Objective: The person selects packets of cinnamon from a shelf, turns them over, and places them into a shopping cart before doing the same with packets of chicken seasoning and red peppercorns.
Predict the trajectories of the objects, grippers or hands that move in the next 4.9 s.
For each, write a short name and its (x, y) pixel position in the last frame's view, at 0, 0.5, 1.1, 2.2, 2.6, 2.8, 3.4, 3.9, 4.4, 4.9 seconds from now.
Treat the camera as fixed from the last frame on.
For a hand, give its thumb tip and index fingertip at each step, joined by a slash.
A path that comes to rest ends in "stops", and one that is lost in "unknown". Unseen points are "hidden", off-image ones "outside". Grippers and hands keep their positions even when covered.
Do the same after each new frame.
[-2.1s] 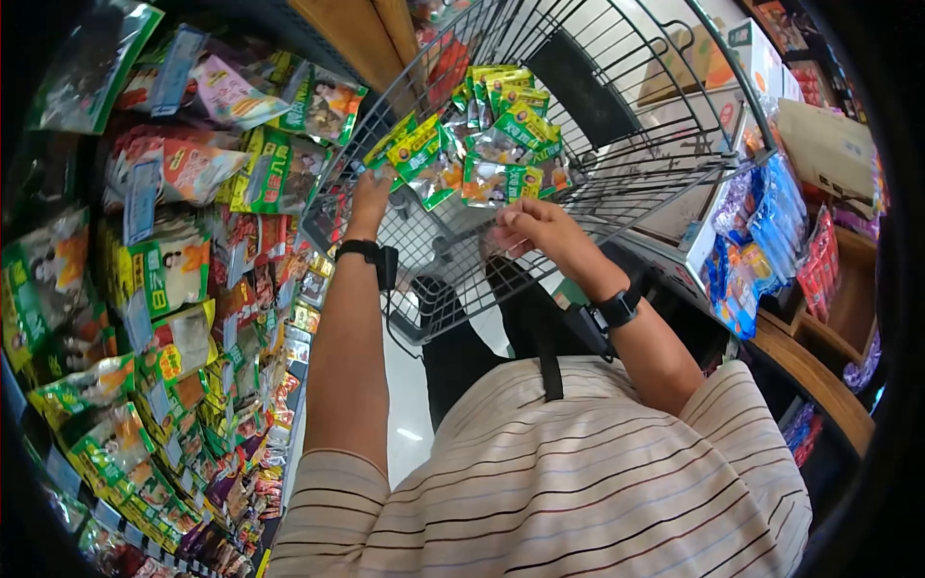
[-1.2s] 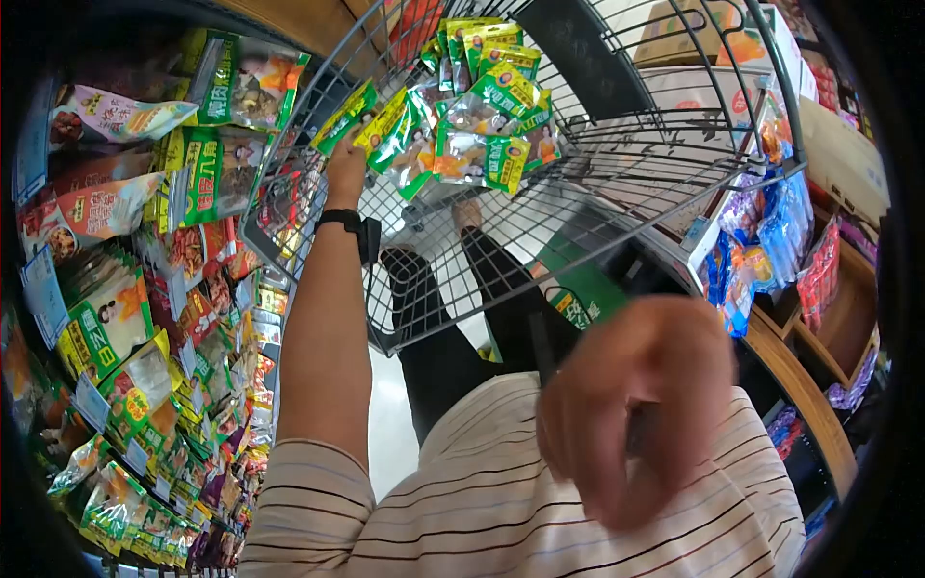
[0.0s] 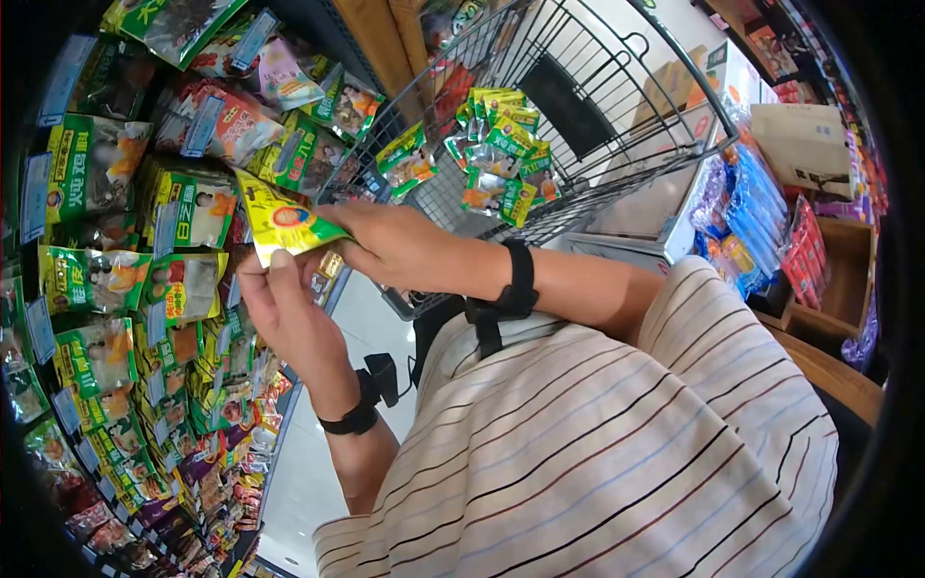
green and yellow cinnamon packet: (289, 220) (282, 202) (239, 253) (191, 310) (166, 343) (149, 366) (128, 348) (108, 329) (82, 337) (62, 339)
left hand: (271, 256)/(277, 242) (249, 295)/(260, 273) (251, 318)/(256, 314) (196, 369)/(198, 342) (195, 368)/(199, 352) (183, 384)/(187, 371) (72, 388)/(72, 367) (44, 372)/(44, 348) (40, 384)/(44, 362) (34, 388)/(35, 360)
right hand: (337, 252)/(318, 205) (327, 171)/(309, 188) (302, 188)/(289, 192) (253, 252)/(246, 256) (212, 284)/(212, 290) (195, 299)/(193, 299) (169, 290)/(169, 287) (154, 280)/(157, 277) (124, 293)/(131, 288) (94, 315)/(100, 304)

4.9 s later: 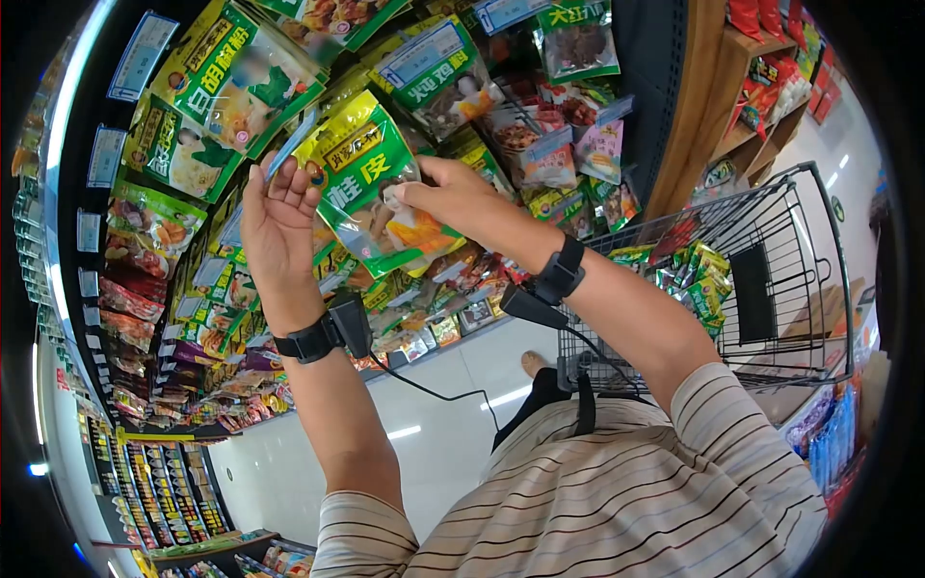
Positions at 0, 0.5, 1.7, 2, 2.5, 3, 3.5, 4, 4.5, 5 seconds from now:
green and yellow cinnamon packet: (369, 181) (363, 177) (367, 130) (353, 114) (355, 150) stops
left hand: (248, 175)/(271, 157) (251, 175)/(275, 163) (402, 146)/(368, 119) (394, 128)/(362, 101) (428, 161)/(399, 135) (486, 97)/(463, 58) (464, 76)/(440, 44) (572, 189)/(558, 156) (614, 336)/(610, 328) (615, 336)/(608, 333)
right hand: (397, 194)/(397, 191) (387, 184)/(391, 187) (585, 278)/(577, 279) (602, 284)/(594, 285) (617, 294)/(611, 298) (630, 303)/(622, 307) (638, 305)/(631, 309) (639, 307)/(633, 311) (675, 304)/(671, 310) (712, 293)/(710, 295)

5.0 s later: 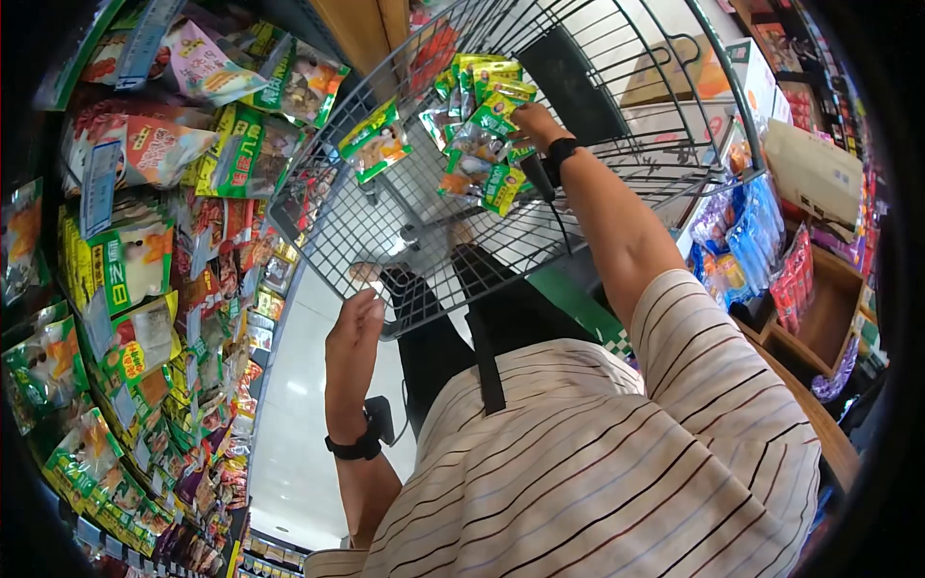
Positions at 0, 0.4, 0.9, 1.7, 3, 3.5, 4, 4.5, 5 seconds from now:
green and yellow chicken seasoning packet: (490, 127) (490, 127) (487, 134) (433, 397) (226, 519) (254, 562) (259, 558) (233, 554) (192, 487)
left hand: (378, 305)/(372, 293) (381, 303)/(378, 292) (391, 309)/(386, 299) (324, 310)/(288, 264) (270, 405)/(312, 408) (286, 425)/(361, 417) (273, 428)/(349, 415) (239, 438)/(307, 425) (207, 424)/(244, 395)
right hand: (508, 116)/(508, 114) (499, 110)/(510, 114) (516, 122)/(520, 123) (477, 214)/(483, 214) (333, 305)/(322, 292) (268, 427)/(269, 410) (279, 429)/(281, 419) (242, 419)/(243, 414) (232, 431)/(205, 375)

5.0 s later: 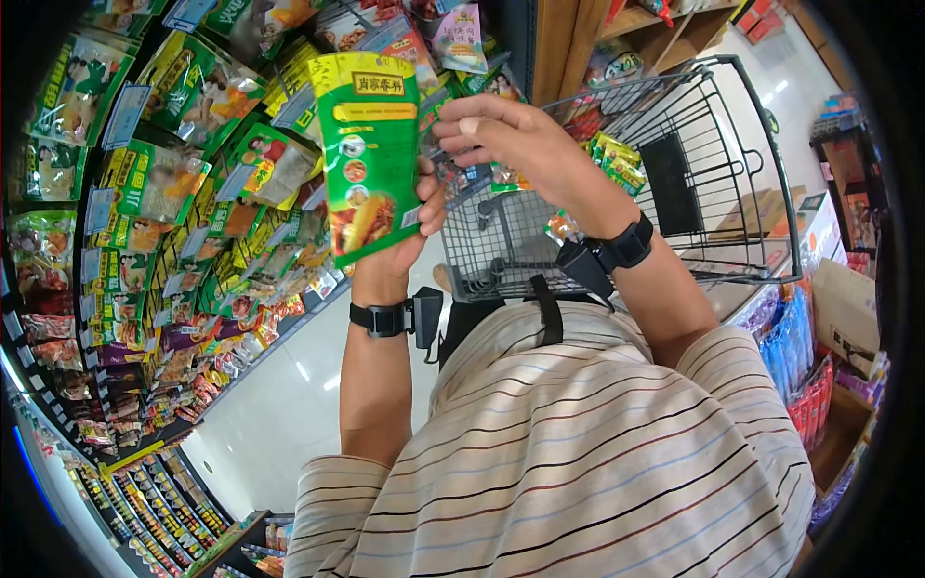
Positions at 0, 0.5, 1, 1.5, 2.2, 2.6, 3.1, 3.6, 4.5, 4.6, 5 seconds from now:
green and yellow chicken seasoning packet: (369, 152) (409, 142) (411, 155) (395, 159) (327, 101) (325, 66) (277, 43) (255, 29) (256, 21) (263, 35) (263, 35)
left hand: (383, 163)/(427, 164) (365, 165)/(373, 176) (361, 174)/(378, 167) (327, 154)/(343, 142) (230, 82)/(260, 67) (176, 26)/(197, 17) (126, 32)/(177, 7) (126, 31)/(175, 7) (165, 51)/(203, 36) (195, 70)/(234, 55) (412, 198)/(422, 206)
right hand: (471, 119)/(443, 119) (467, 124)/(457, 133) (460, 126)/(455, 136) (430, 111)/(437, 128) (339, 28)/(338, 44) outside/(334, 16) outside outside outside (361, 28)/(363, 27) (598, 135)/(591, 139)

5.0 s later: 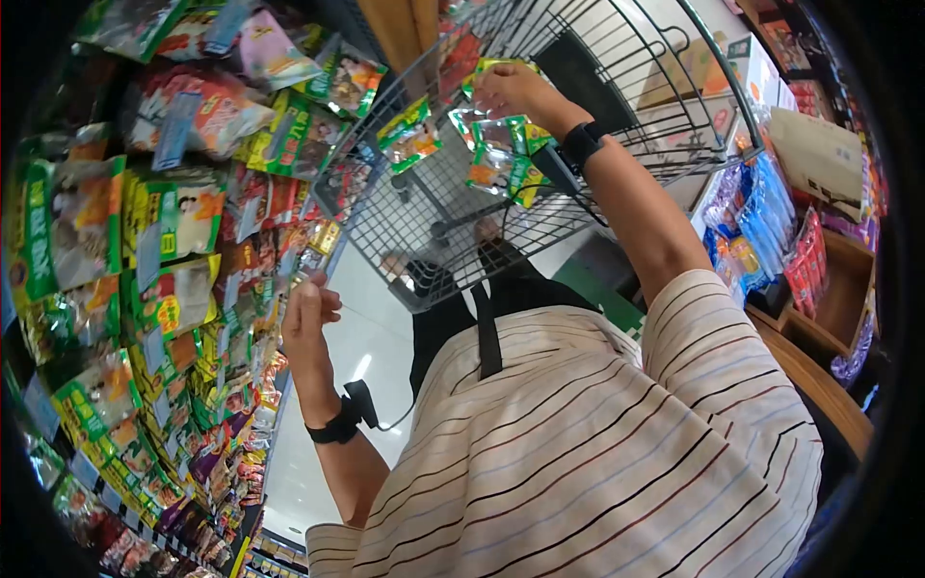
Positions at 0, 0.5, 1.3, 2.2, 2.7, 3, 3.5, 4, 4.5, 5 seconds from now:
green and yellow chicken seasoning packet: (503, 173) (503, 173) (501, 168) (341, 236) (236, 427) (260, 487) (209, 451) (214, 433) (191, 446) (206, 457)
left hand: (308, 286)/(324, 278) (351, 259)/(362, 264) (388, 254)/(397, 259) (319, 310)/(336, 279) (210, 417)/(216, 387) (217, 466)/(223, 430) (216, 447)/(208, 404) (206, 433)/(205, 398) (204, 432)/(205, 406) (215, 464)/(195, 442)
right hand: (482, 82)/(475, 88) (511, 154)/(514, 155) (519, 160)/(517, 162) (412, 199)/(390, 181) (293, 445)/(281, 403) (250, 466)/(228, 422) (197, 419)/(199, 389) (192, 367)/(202, 359) (207, 432)/(193, 384) (199, 404)/(197, 394)

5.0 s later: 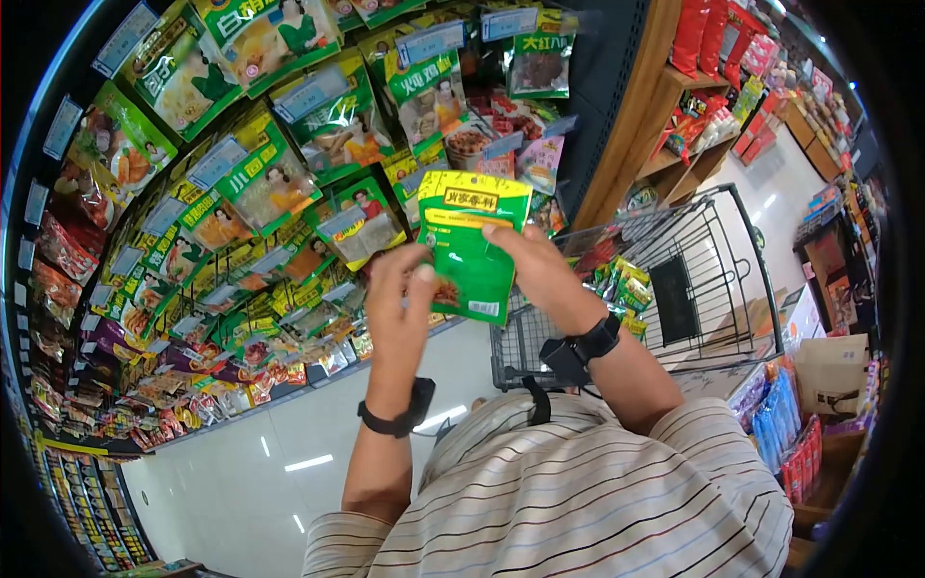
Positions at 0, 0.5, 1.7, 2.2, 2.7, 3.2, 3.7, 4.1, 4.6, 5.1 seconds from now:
green and yellow chicken seasoning packet: (470, 246) (462, 254) (506, 158) (474, 119) (455, 92) (438, 93) (440, 77) (456, 76) (442, 86) (453, 88)
blue price tag: (431, 42) (431, 42) (430, 43) (427, 19) (431, 17) (434, 19) (433, 41) stops
left hand: (430, 270)/(423, 250) (428, 264)/(428, 256) (421, 52)/(416, 60) (394, 22)/(420, 42) (412, 23)/(417, 41) (427, 30)/(420, 42) (438, 93)/(426, 75) (446, 83)/(432, 61) (431, 73)/(413, 58) (526, 267)/(523, 263)
right hand: (490, 229)/(468, 233) (492, 224)/(466, 223) (526, 123)/(507, 127) (492, 81)/(482, 100) (470, 55)/(457, 74) (452, 49)/(447, 71) (473, 85)/(471, 96) (548, 196)/(536, 201) (571, 260)/(561, 267) (580, 308)/(576, 313)

